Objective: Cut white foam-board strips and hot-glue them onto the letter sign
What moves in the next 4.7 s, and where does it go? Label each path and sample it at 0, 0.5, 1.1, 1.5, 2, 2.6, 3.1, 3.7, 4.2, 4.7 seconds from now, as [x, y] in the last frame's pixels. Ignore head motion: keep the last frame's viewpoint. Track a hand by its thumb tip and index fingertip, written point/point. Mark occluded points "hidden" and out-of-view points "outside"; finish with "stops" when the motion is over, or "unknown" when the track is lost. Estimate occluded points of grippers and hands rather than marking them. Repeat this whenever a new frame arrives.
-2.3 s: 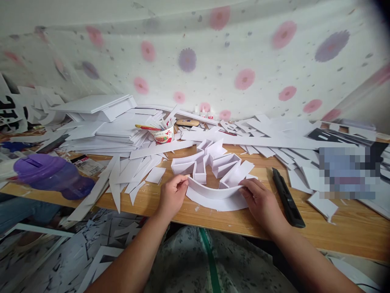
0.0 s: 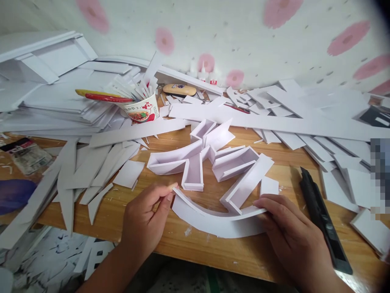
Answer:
curved white foam-board strip: [216, 224] [216, 220] [216, 218] [216, 217] [215, 215] [212, 213] [213, 214] [213, 214] [200, 217] [200, 216]
left hand: [171, 194]/[177, 189] [170, 195]/[179, 189] [173, 199]/[178, 189] [172, 203]/[179, 188] [178, 199]/[182, 186] [178, 198]/[181, 187] [174, 202]/[176, 188] [183, 195]/[181, 188] [186, 199]/[180, 193] [186, 197]/[181, 191]
right hand: [263, 213]/[255, 206] [263, 217]/[255, 207] [264, 217]/[255, 209] [264, 218]/[255, 208] [264, 213]/[255, 205] [268, 211]/[255, 203] [267, 211]/[256, 205] [240, 221]/[254, 196] [210, 213]/[218, 222] [213, 212]/[216, 219]

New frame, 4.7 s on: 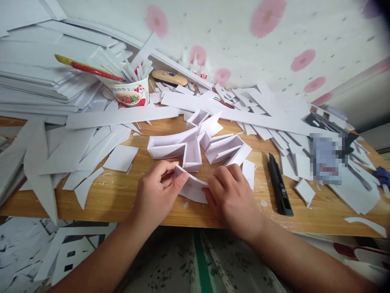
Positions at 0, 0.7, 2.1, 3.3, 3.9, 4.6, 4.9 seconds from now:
curved white foam-board strip: [197, 189] [199, 183] [198, 183] [208, 188] [209, 189] [212, 186] [213, 186]
left hand: [186, 174]/[180, 170] [180, 180]/[176, 169] [187, 185]/[174, 169] [182, 175]/[180, 163] [182, 178]/[178, 164] [182, 177]/[171, 167] [184, 175]/[174, 167]
right hand: [208, 186]/[210, 191] [211, 183]/[208, 187] [211, 181]/[207, 188] [236, 185]/[236, 189] [236, 185]/[236, 190] [233, 194]/[239, 173] [235, 193]/[241, 175]

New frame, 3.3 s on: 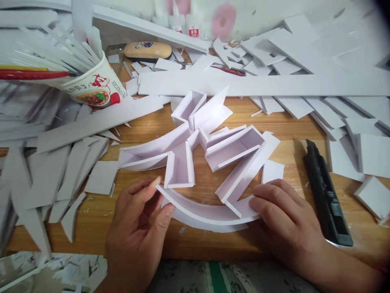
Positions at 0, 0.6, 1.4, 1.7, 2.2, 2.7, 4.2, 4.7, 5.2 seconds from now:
curved white foam-board strip: [206, 219] [207, 221] [211, 215] [212, 216] [201, 224] [198, 220] [205, 205] [221, 213] [216, 213]
left hand: [168, 201]/[163, 185] [168, 207]/[160, 188] [169, 201]/[155, 188] [171, 201]/[157, 190] [176, 199]/[162, 188] [178, 198]/[164, 195] [172, 192]/[159, 183] [177, 196]/[164, 188] [179, 192]/[164, 189]
right hand: [250, 205]/[250, 212] [251, 207]/[250, 214] [246, 220]/[254, 193] [248, 220]/[257, 198] [213, 211]/[217, 216] [209, 208]/[213, 202] unknown

